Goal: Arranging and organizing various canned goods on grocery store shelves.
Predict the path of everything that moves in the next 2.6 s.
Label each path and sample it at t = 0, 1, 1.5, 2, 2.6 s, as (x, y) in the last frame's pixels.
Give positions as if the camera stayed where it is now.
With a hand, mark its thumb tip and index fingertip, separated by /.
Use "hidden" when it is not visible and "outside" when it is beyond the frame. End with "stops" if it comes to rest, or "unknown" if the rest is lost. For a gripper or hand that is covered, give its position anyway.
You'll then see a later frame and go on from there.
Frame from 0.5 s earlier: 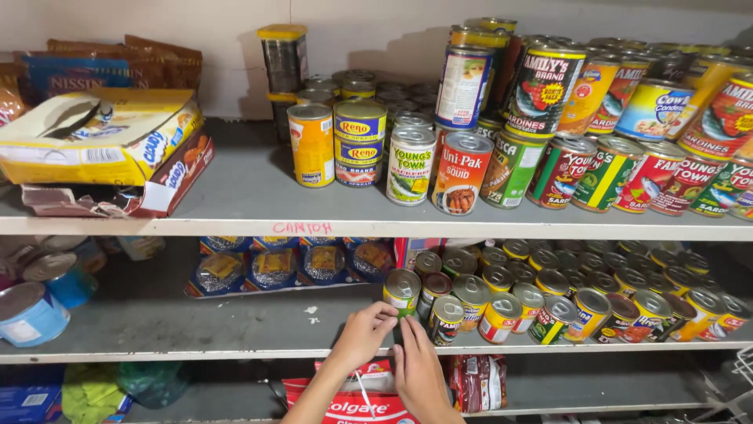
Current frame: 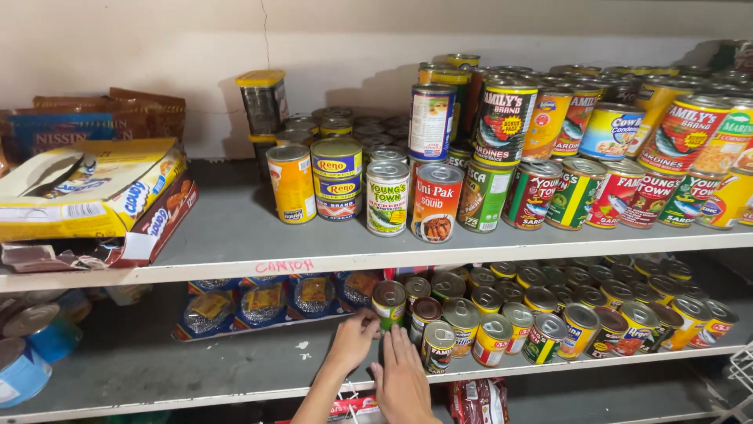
left hand: (377, 321)/(377, 319) (380, 332)/(382, 323) (481, 349)/(484, 330) outside outside
right hand: (375, 364)/(389, 331) (379, 359)/(389, 328) (502, 378)/(492, 346) outside outside

